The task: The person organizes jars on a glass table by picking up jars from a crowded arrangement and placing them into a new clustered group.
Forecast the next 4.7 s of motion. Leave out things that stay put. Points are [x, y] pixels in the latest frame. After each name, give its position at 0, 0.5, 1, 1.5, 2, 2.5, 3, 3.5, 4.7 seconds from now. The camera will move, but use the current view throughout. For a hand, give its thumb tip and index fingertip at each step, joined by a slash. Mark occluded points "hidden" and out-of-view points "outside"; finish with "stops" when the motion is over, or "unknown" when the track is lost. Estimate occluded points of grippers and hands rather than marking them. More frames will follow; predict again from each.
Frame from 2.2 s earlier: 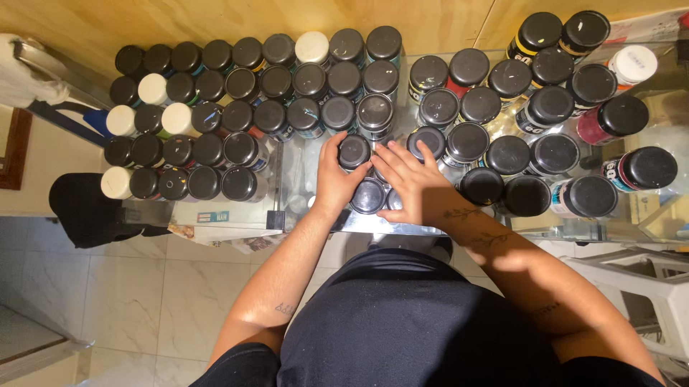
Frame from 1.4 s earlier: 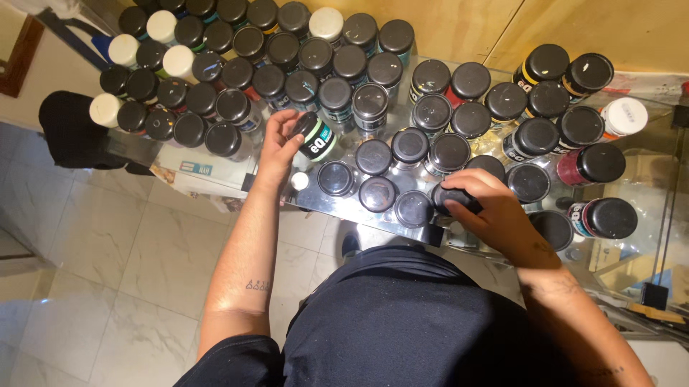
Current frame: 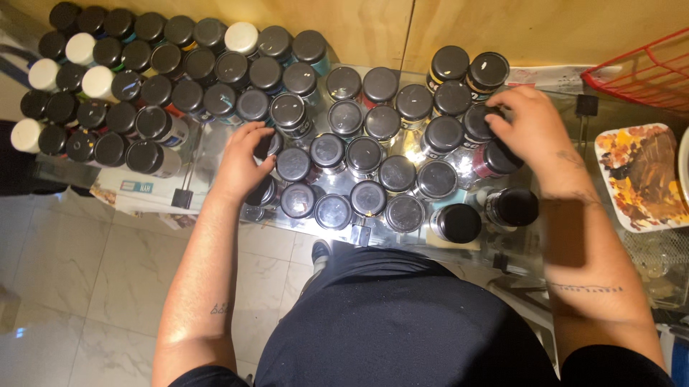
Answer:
mint green paint jar with black lid: [267, 145] [270, 142] [259, 143] [246, 140] [244, 141] [249, 143] stops
teal paint jar with black lid: [344, 117] [344, 117] [344, 117] [341, 112] [303, 92] [205, 136] [214, 136] [223, 137] [214, 136]
left hand: [272, 158]/[272, 130] [260, 159]/[274, 132] [262, 160]/[263, 140] [261, 155]/[232, 130] [239, 141]/[224, 120] [216, 151]/[179, 123] [225, 149]/[186, 124] [236, 153]/[195, 124] [238, 203]/[231, 171]
right hand: [490, 118]/[488, 104] [499, 120]/[494, 113] [412, 136]/[401, 123] [321, 129]/[349, 100] [293, 86]/[313, 64] [308, 103]/[316, 85] [377, 130]/[374, 118] [396, 141]/[375, 117] [387, 150]/[389, 125]

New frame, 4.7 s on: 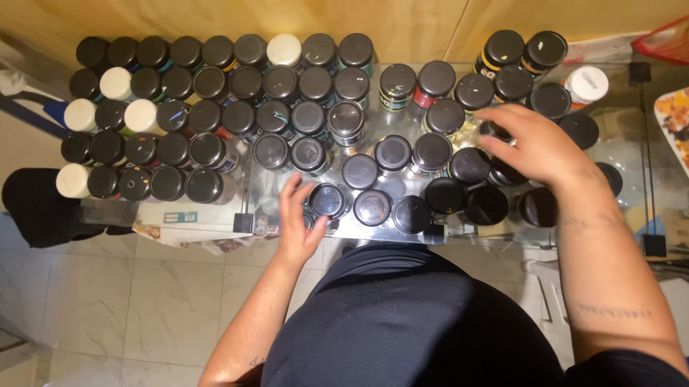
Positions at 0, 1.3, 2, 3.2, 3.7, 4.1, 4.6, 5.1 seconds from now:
yellow-green paint jar with black lid: [393, 153] [393, 153] [393, 153] [357, 138] [330, 143] [334, 152] stops
white paint jar with teal label: [326, 201] [331, 208] [331, 208] [326, 204] [327, 204] [338, 210] hidden hidden
orange-yellow paint jar with black label: [432, 152] [432, 152] [432, 152] [432, 152] [432, 152] [432, 152] [390, 156] [398, 155]
pale paint jar with black lid: [445, 196] [464, 190] [444, 193] stops
left hand: [325, 217]/[312, 185] [433, 255]/[409, 217] [440, 248]/[406, 203] [336, 189]/[341, 168] [324, 207]/[329, 191] [346, 218]/[342, 196] [361, 253]/[356, 200] [388, 243]/[379, 195]
right hand: [481, 140]/[475, 116] [476, 223]/[462, 174] [465, 193]/[472, 152] [341, 151]/[360, 120] [317, 164]/[332, 124] [326, 175]/[334, 136] [394, 180]/[382, 150] [404, 181]/[387, 142]

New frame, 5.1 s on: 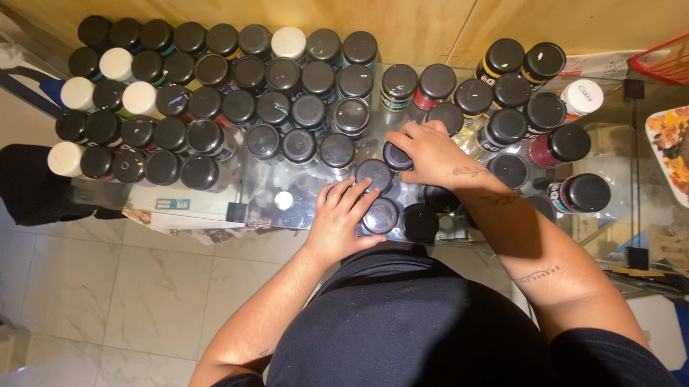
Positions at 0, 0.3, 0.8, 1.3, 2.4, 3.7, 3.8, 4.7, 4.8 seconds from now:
green paint jar with speckled black lid: [398, 84] [398, 84] [391, 70] [394, 55] stops
yellow paint jar with black lid: [473, 97] [473, 97] [473, 97] hidden [483, 69] [390, 88] stops
lime yellow paint jar with black lid: [445, 117] [445, 117] [445, 117] [445, 117] [445, 117] [443, 121] [444, 122] [445, 90] [422, 98]
orange-yellow paint jar with black label: [398, 154] [410, 152] [418, 148] stops
left hand: [384, 240]/[378, 191] [409, 240]/[399, 192] [405, 230]/[395, 186] [336, 171]/[330, 148] [384, 196]/[379, 179] [355, 159]/[368, 131] [361, 153]/[370, 130] [380, 225]/[374, 192] [381, 227]/[376, 194]
right hand: [403, 179]/[389, 139] [422, 174]/[401, 139] [400, 92]/[392, 62] [403, 71]/[398, 36] [484, 83]/[490, 43] [462, 148]/[444, 119] [451, 143]/[445, 115] [467, 77]/[453, 70] [440, 85]/[427, 77]

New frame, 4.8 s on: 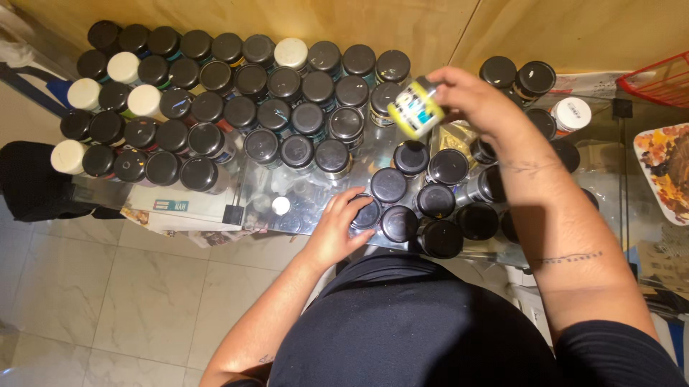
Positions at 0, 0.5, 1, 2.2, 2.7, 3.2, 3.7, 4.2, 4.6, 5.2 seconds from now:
lime yellow paint jar with black lid: [417, 109] [378, 132] stops
yellow paint jar with black label: [497, 73] [497, 73] [497, 73] [375, 142] [363, 161] stops
white paint jar with teal label: [364, 213] [364, 211] [364, 209] [366, 207] [365, 213] [344, 215] [320, 217] [341, 199] [488, 156] [628, 167]
bright red paint jar with black lid: [399, 224] [399, 224] [399, 224] [399, 224] [399, 224] [399, 224] [390, 231] [573, 122] [666, 185] [650, 221]
left hand: [374, 232]/[370, 200] [374, 231]/[372, 200] [376, 231]/[358, 190] [376, 206]/[374, 180] [360, 200]/[364, 194] [344, 219]/[325, 187] [295, 212]/[326, 197] [310, 188]/[356, 180] [480, 147]/[477, 121] [613, 190]/[646, 147]
right hand: [434, 97]/[422, 89] [367, 151]/[385, 116] [422, 114]/[428, 96] [373, 161]/[377, 116] [359, 186]/[368, 145] [380, 185]/[378, 158] [401, 248]/[380, 220] [627, 99]/[582, 94] [653, 196]/outside [635, 237]/[682, 200]

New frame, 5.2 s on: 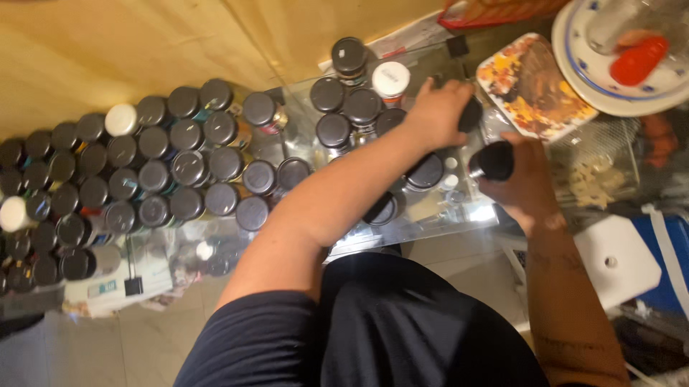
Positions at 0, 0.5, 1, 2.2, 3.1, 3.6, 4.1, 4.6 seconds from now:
white paint jar with teal label: [312, 248] [312, 248] [312, 248] [256, 255] [203, 261] [200, 254] [194, 246] [194, 247]
golden yellow paint jar with black lid: [328, 95] [328, 95] [327, 94] [360, 117] [300, 148] [286, 176] [329, 143] [338, 136]
left hand: [461, 140]/[472, 88] [424, 128]/[420, 90] [271, 253]/[263, 236] [210, 266]/[225, 236] [218, 264]/[162, 264] [213, 265]/[160, 249] [196, 255]/[157, 239] [277, 138]/[253, 98]
right hand: [484, 183]/[502, 136] [471, 162]/[488, 127] [339, 114]/[327, 91] [361, 89]/[334, 109] [302, 151]/[289, 114] [288, 179]/[261, 147] [331, 130]/[326, 129] [344, 140]/[347, 111]

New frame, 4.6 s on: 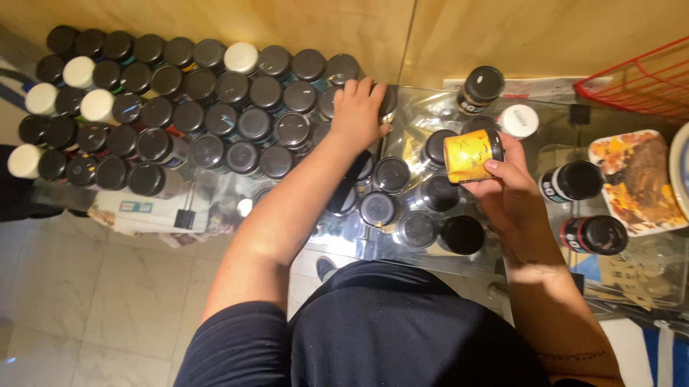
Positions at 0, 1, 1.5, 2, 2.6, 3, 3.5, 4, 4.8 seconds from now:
golden yellow paint jar with black lid: [473, 155] [393, 119] [404, 121] [404, 121] [408, 122] [386, 89] [371, 75] stops
crimson paint jar with black lid: [384, 102] [274, 240] [327, 250] [315, 254] [304, 256] [291, 259] [289, 247] [296, 243] [286, 257]
ochre paint jar with black label: [481, 88] [481, 88] [481, 88] [481, 88] [481, 88] [481, 88] [481, 88] [473, 88] [367, 109]
orange-yellow paint jar with black label: [356, 162] [356, 162] [352, 163] [367, 160] [370, 169] stops
left hand: [386, 130]/[383, 86] [283, 252]/[253, 216] [342, 264]/[307, 213] [303, 254]/[297, 229] [303, 262]/[289, 236] [291, 263]/[274, 236] [291, 254]/[272, 224] [301, 253]/[277, 221] [289, 267]/[267, 237]
right hand: [488, 162]/[492, 135] [389, 144]/[391, 101] [357, 187]/[346, 147] [368, 175]/[365, 142] [403, 128]/[408, 94] [385, 111]/[390, 73] [366, 92]/[373, 56] [460, 106]/[492, 74] [366, 129]/[376, 95]

